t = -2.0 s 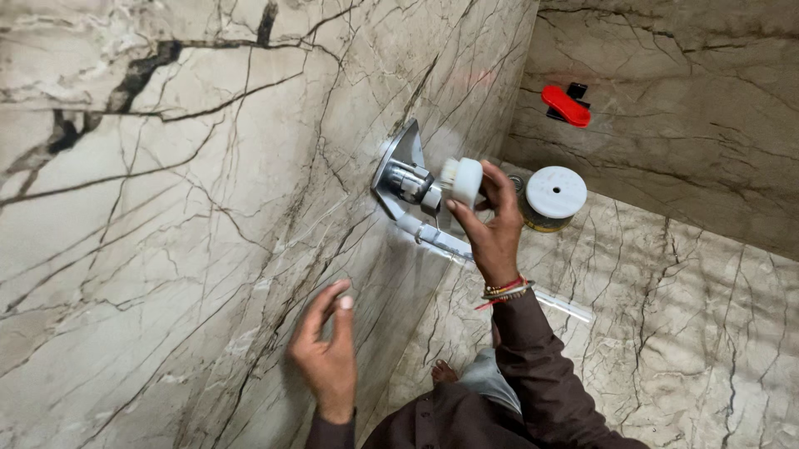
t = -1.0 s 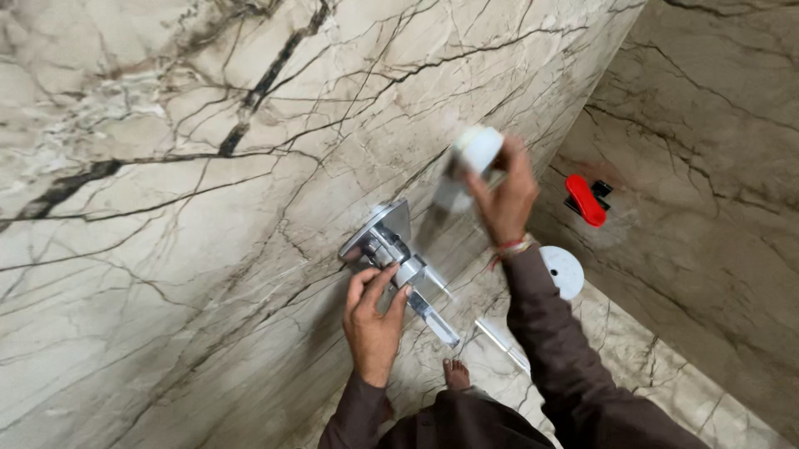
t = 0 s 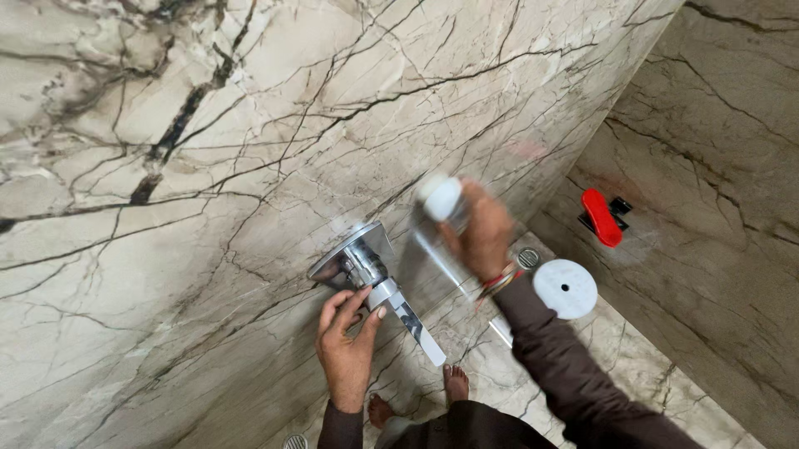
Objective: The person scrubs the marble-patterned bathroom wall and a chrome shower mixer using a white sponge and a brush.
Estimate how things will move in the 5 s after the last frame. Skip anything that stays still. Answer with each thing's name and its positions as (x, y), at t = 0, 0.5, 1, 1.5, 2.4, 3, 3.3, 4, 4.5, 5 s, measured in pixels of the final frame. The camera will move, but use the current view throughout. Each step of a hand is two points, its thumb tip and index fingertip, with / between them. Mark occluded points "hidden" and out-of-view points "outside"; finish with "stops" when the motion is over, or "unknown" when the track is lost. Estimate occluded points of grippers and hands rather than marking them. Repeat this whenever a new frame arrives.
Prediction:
white scrub brush: (442, 202) (420, 234) (468, 183) (479, 168) (438, 201) (438, 213) (494, 175) (441, 238) (464, 212) (466, 204)
left hand: (380, 313)/(367, 287) (380, 311)/(366, 287) (384, 300)/(371, 277) (389, 292)/(353, 259) (396, 296)/(372, 248) stops
right hand: (439, 210)/(465, 183) (408, 249)/(437, 220) (456, 189)/(490, 174) (470, 171)/(502, 160) (429, 198)/(468, 179) (429, 214)/(466, 194) (480, 180)/(517, 169) (440, 233)/(460, 243) (462, 218)/(482, 219) (462, 210)/(483, 211)

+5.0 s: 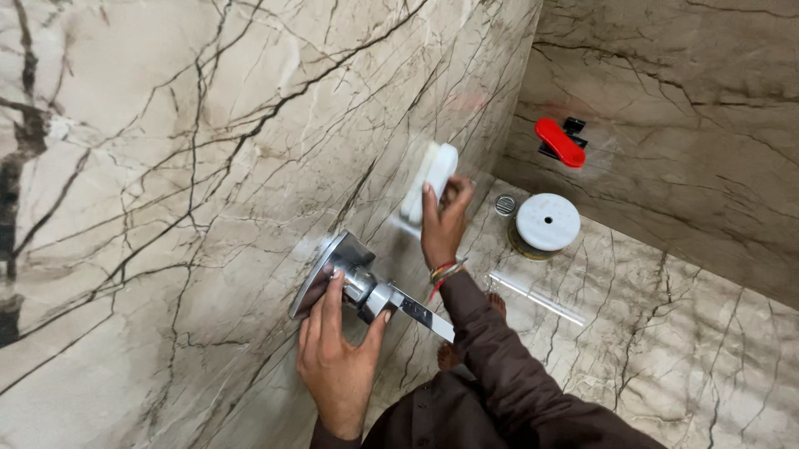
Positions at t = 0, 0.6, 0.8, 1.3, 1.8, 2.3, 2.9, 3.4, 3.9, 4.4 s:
white scrub brush: (431, 181) (438, 153) (440, 199) (449, 164) (438, 127) (437, 117) (437, 103) (407, 146) (444, 161) (447, 192)
left hand: (386, 318)/(337, 272) (387, 327)/(335, 278) (369, 331)/(330, 303) (474, 204)/(448, 185) (444, 153)/(419, 144) (455, 138)/(430, 123) (447, 129)/(429, 101) (424, 199)/(396, 171) (368, 256)/(348, 233) (371, 236)/(356, 215)
right hand: (428, 190)/(452, 182) (430, 173)/(461, 158) (438, 194)/(456, 198) (439, 173)/(470, 172) (447, 154)/(452, 148) (559, 111)/(554, 96) (496, 130)/(486, 116) (410, 153)/(434, 133) (456, 157)/(470, 147) (450, 188)/(463, 196)

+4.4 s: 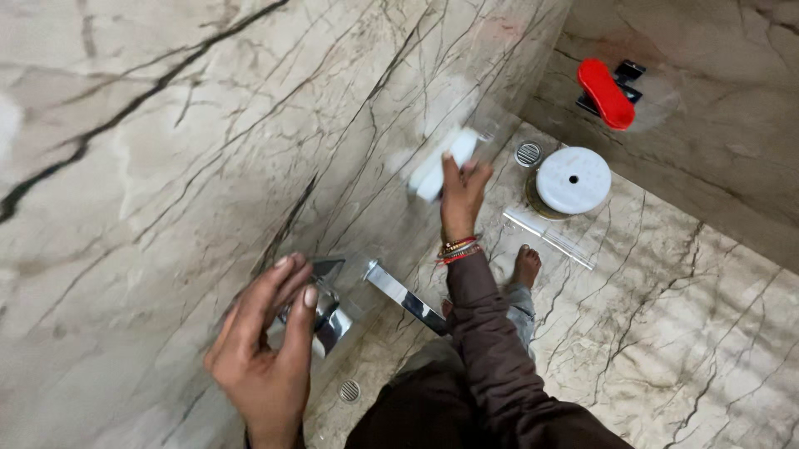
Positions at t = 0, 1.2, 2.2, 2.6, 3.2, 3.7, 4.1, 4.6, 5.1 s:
white scrub brush: (443, 163) (480, 99) (467, 116) (375, 192) (214, 361) (293, 287) (287, 288) (193, 425) outside
left hand: (307, 291)/(285, 260) (447, 273)/(440, 240) (403, 204)/(392, 191) (374, 308)/(345, 286) outside/(220, 445) outside outside outside outside
right hand: (449, 161)/(464, 170) (476, 112)/(500, 113) (466, 119)/(478, 114) (349, 216)/(385, 178) (204, 387)/(218, 336) (277, 314)/(289, 295) (285, 310)/(285, 307) (185, 428)/(207, 426) outside

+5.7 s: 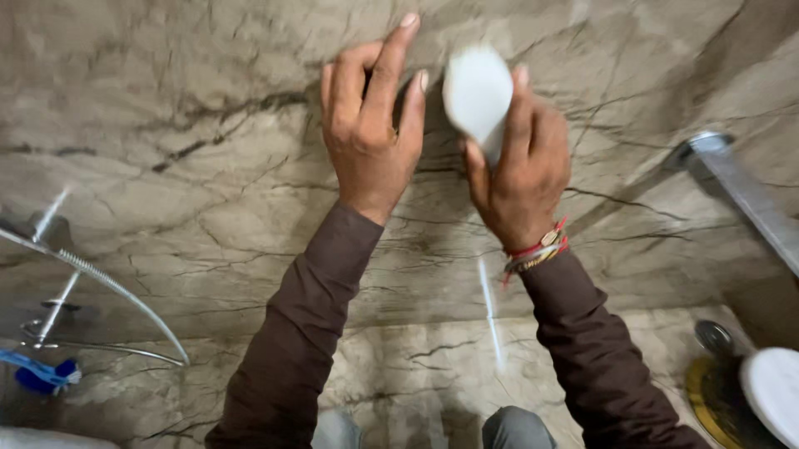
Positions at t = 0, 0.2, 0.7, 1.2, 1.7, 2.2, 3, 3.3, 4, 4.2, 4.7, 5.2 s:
white scrub brush: (479, 102) (490, 85) (416, 219) (366, 282) (356, 307) (333, 315) (318, 316) (324, 326) (285, 292) (233, 260) (199, 248) (126, 249)
left hand: (415, 69)/(406, 18) (404, 96)/(397, 52) (384, 190)/(365, 160) (353, 308)/(353, 303) (341, 319)/(349, 313) (328, 323)/(345, 307) (336, 322)/(314, 319) (340, 331)/(314, 329) (305, 302)/(264, 300) (268, 283)/(211, 275) (235, 263)/(168, 262) (169, 267)/(102, 271)
right hand: (464, 132)/(529, 79) (478, 116)/(543, 53) (418, 233)/(436, 200) (380, 295)/(379, 275) (364, 313)/(349, 312) (343, 330)/(328, 318) (355, 331)/(360, 324) (346, 332)/(353, 326) (334, 342)/(330, 313) (336, 351)/(330, 322) (307, 335)/(273, 316) (314, 310)/(281, 274)

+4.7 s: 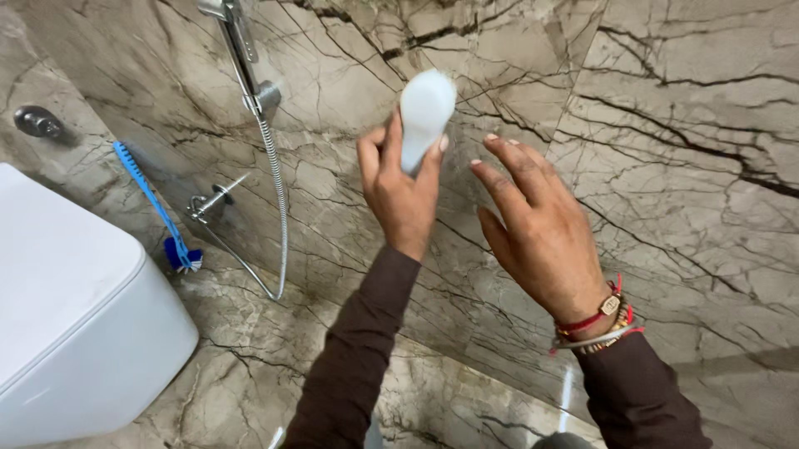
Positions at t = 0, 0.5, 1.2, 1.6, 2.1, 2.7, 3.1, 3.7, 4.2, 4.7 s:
white scrub brush: (423, 118) (358, 118) (324, 133) (309, 102) (314, 109) (314, 138) (337, 216) (347, 206) (359, 230) (377, 191)
left hand: (437, 150)/(398, 117) (374, 149)/(336, 126) (337, 149)/(304, 133) (325, 122)/(290, 109) (333, 136)/(296, 121) (331, 153)/(299, 147) (350, 226)/(325, 217) (359, 217)/(334, 208) (369, 238)/(346, 227) (387, 212)/(356, 197)
right hand: (484, 216)/(478, 168) (490, 211)/(489, 150) (503, 212)/(484, 157) (496, 223)/(506, 165) (499, 217)/(504, 164) (500, 218)/(505, 163) (497, 221)/(504, 165) (490, 212)/(515, 148) (473, 217)/(493, 151) (487, 212)/(493, 155)

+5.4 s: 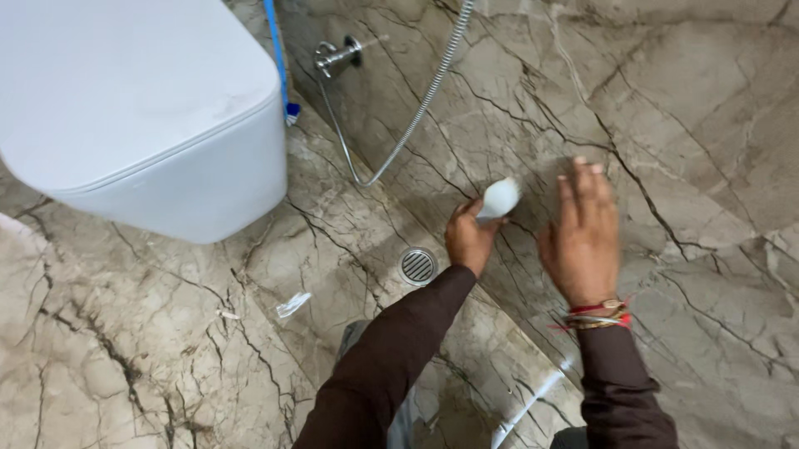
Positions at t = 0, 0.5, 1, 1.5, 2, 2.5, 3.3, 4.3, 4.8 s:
white scrub brush: (498, 201) (483, 192) (449, 137) (456, 137) (468, 172) (489, 179) (543, 208) (660, 133) (748, 209)
left hand: (504, 213)/(483, 191) (493, 207)/(472, 192) (458, 155)/(432, 141) (463, 156)/(440, 139) (475, 187)/(458, 182) (501, 189)/(487, 184) (545, 227)/(529, 226) (462, 215)/(471, 222) (472, 208)/(479, 213)
right hand: (550, 227)/(565, 176) (539, 226)/(551, 185) (547, 228)/(562, 191) (524, 236)/(533, 201) (527, 234)/(538, 203) (535, 243)/(548, 220) (547, 238)/(561, 214) (640, 172)/(695, 140) (717, 249)/(779, 220)

